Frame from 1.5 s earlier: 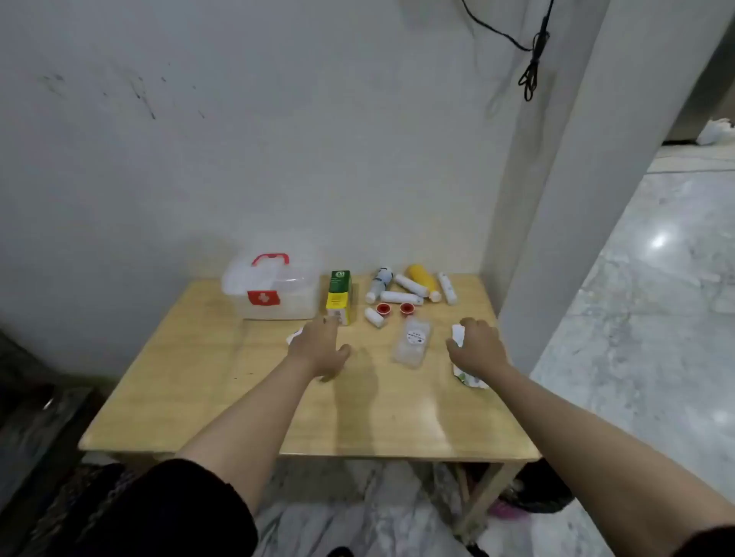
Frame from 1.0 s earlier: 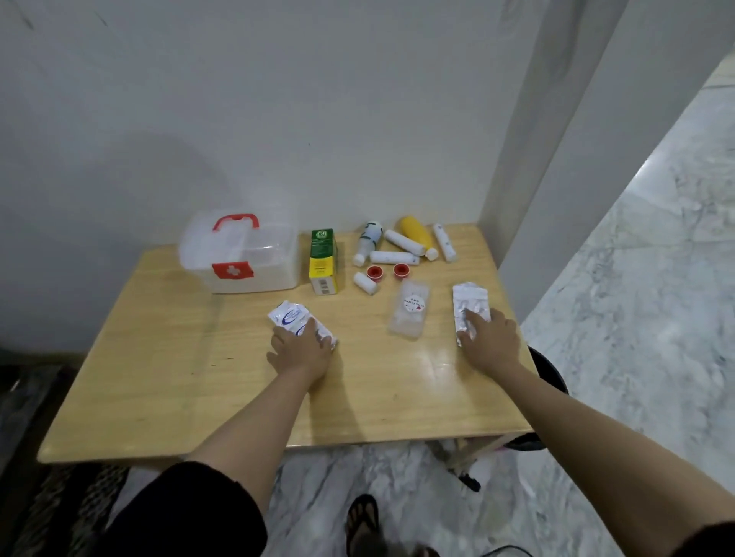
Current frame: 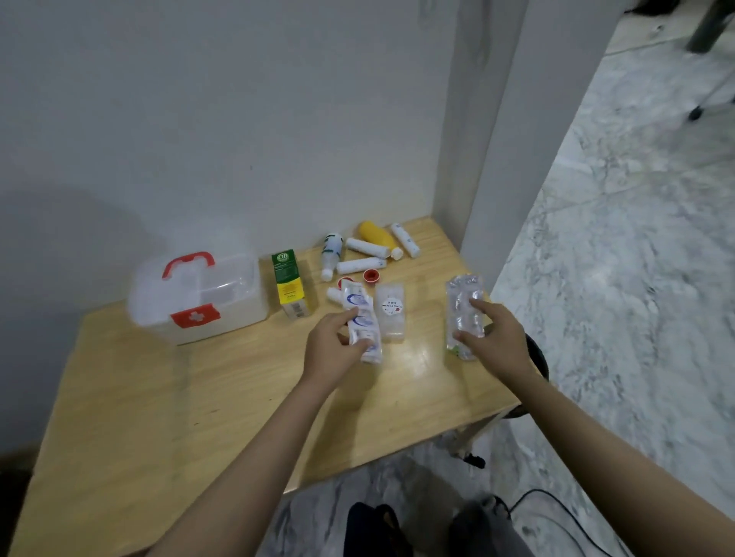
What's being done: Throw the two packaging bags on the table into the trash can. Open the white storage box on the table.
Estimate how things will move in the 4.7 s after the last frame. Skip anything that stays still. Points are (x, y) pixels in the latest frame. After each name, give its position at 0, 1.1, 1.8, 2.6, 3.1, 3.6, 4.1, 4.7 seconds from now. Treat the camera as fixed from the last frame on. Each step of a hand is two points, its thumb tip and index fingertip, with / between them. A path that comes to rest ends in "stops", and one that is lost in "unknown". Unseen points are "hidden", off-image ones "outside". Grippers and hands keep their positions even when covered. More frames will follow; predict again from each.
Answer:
white packaging bag with blue print: (362, 320) (537, 332) (530, 325) hidden hidden hidden hidden hidden
silvery white packaging bag: (464, 315) (541, 350) (553, 335) hidden hidden hidden hidden hidden
white storage box with red handle: (200, 297) (200, 297) (200, 297) (200, 297) (208, 289) (214, 290) (211, 286) (210, 304)
left hand: (371, 341)/(359, 309) (531, 334)/(522, 336) (537, 272)/(518, 255) (208, 322)/(193, 296) (182, 330)/(178, 301) (181, 323)/(180, 299) (172, 303)/(168, 285) (169, 325)/(162, 305)
right hand: (454, 333)/(470, 301) (553, 345)/(554, 341) (552, 286)/(552, 271) (267, 298)/(254, 277) (235, 303)/(216, 284) (231, 305)/(219, 285) (208, 299)/(216, 282) (209, 313)/(212, 287)

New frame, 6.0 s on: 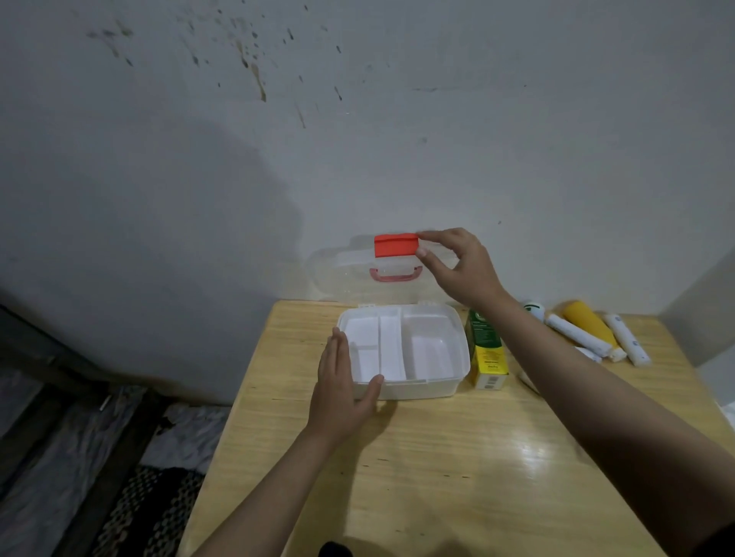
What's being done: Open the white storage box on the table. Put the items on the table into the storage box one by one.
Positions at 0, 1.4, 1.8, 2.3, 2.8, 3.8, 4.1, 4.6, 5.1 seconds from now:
green and yellow carton: (488, 349) (486, 339) (491, 325) (418, 339) (408, 351) (407, 363) stops
clear plastic case with round label: (609, 422) (609, 422) (609, 422) (609, 422) (609, 422) (609, 422) (606, 424) (519, 343) (423, 339)
right hand: (418, 249)/(417, 235) (479, 368)/(489, 352) (529, 321)/(523, 312) (437, 316)/(442, 315) (412, 333)/(421, 319) (535, 389)/(548, 374) (573, 446)/(604, 445) (527, 379)/(541, 360) (439, 355)/(433, 329)

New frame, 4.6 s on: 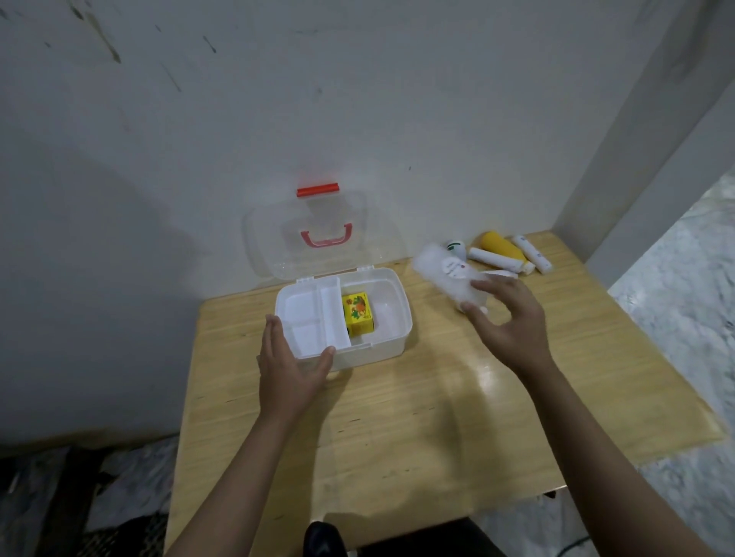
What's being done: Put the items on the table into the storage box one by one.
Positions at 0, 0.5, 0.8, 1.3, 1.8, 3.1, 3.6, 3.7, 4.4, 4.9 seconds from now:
clear plastic case with round label: (450, 274) (363, 296) (351, 299) (351, 305) (349, 305) (349, 305) (349, 305) (349, 305) hidden hidden
white bottle with green label: (456, 249) (456, 249) (456, 249) (456, 249) (456, 249) (459, 253) (465, 257) (463, 253) (387, 300) (389, 323)
right hand: (464, 304)/(472, 284) (384, 307)/(373, 285) (371, 311)/(358, 292) (358, 312)/(351, 290) (352, 318)/(356, 293) (447, 278)/(458, 273) (476, 256)/(476, 258) (481, 249)/(479, 250) (390, 283)/(386, 266) (393, 315)/(394, 296)

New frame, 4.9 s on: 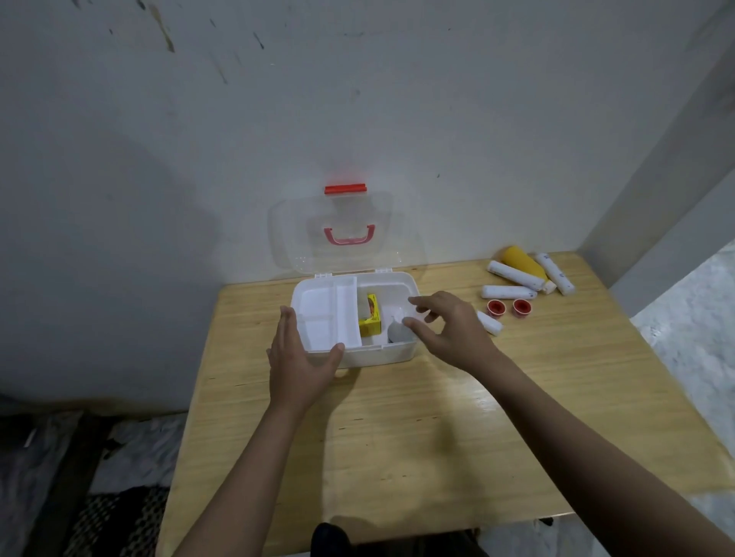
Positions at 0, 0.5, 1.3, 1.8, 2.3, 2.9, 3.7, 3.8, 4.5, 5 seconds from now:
pair of long white bandage rolls: (512, 284) (501, 283) (487, 268) (397, 287) (397, 296) (393, 295) stops
yellow bottle with white cap: (525, 264) (525, 264) (525, 264) (525, 264) (525, 264) (525, 264) (525, 264) (520, 258) (530, 263) (459, 247)
right hand: (407, 320)/(410, 301) (507, 297)/(508, 287) (494, 282)/(492, 260) (410, 293)/(404, 279) (396, 292)/(390, 284) (383, 303)/(392, 273) (469, 271)/(477, 264) (515, 274)/(521, 269) (551, 276)/(548, 285) (494, 240)/(494, 231)

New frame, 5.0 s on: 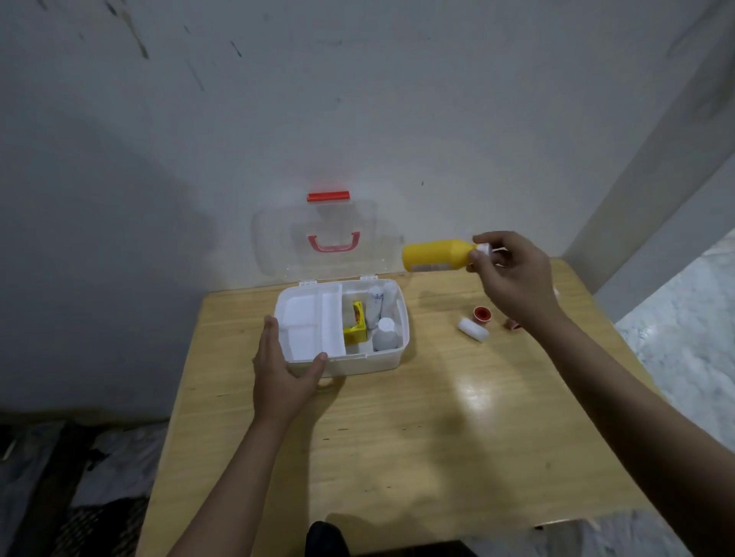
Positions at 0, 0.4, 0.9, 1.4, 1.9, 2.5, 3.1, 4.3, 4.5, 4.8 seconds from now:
yellow bottle with white cap: (442, 255) (393, 297) (382, 315) (386, 308) stops
red tape roll: (512, 325) (512, 325) (512, 325) (515, 324) (518, 323) (505, 325) (505, 313) (309, 304) stops
red tape roll: (481, 315) (481, 315) (481, 315) (481, 315) (481, 315) (481, 315) (489, 305) (290, 312) stops
right hand: (476, 249)/(476, 240) (404, 285)/(401, 268) (394, 310)/(380, 300) (498, 321)/(497, 306) (508, 328)/(511, 321) (496, 329)/(503, 322) (486, 309)/(481, 295) (294, 314)/(291, 287) stops

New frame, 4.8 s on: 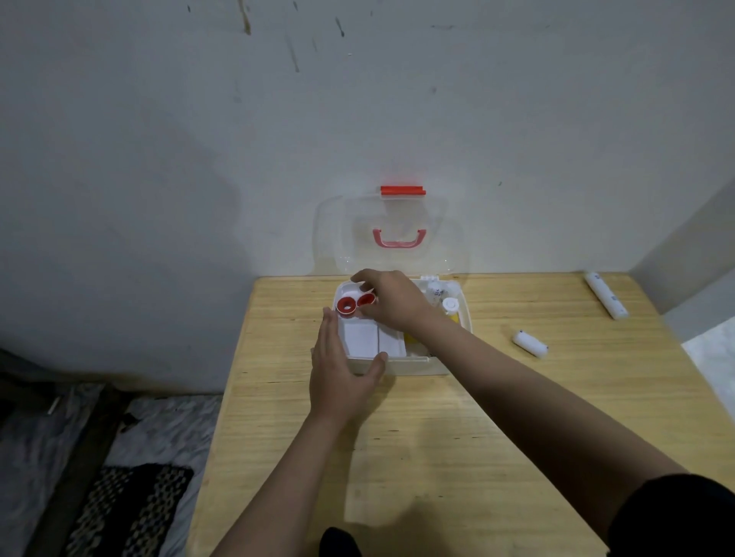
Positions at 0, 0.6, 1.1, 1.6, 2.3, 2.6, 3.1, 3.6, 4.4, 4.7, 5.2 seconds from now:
short white bandage roll: (529, 343) (529, 343) (529, 343) (526, 343) (358, 327) (353, 333) (361, 333) stops
long white bandage roll: (605, 294) (605, 294) (605, 294) (605, 294) (605, 294) (605, 294) (605, 294) (597, 286) (399, 299) (392, 307) (391, 310)
left hand: (385, 351)/(333, 306) (385, 351)/(332, 306) (386, 355)/(332, 307) (386, 355)/(332, 308) (387, 353)/(335, 309) (387, 355)/(335, 311) (389, 354)/(343, 310) (396, 351)/(349, 314) (401, 353)/(348, 316) (402, 354)/(347, 315) (391, 348)/(343, 304)
right hand: (359, 310)/(355, 280) (364, 307)/(357, 283) (420, 273)/(420, 256) (532, 349)/(528, 334) (361, 327)/(359, 313) (355, 328)/(355, 317) (573, 288)/(575, 281) (598, 299)/(601, 284) (400, 309)/(407, 299) (386, 305)/(398, 301) (433, 200)/(449, 184)

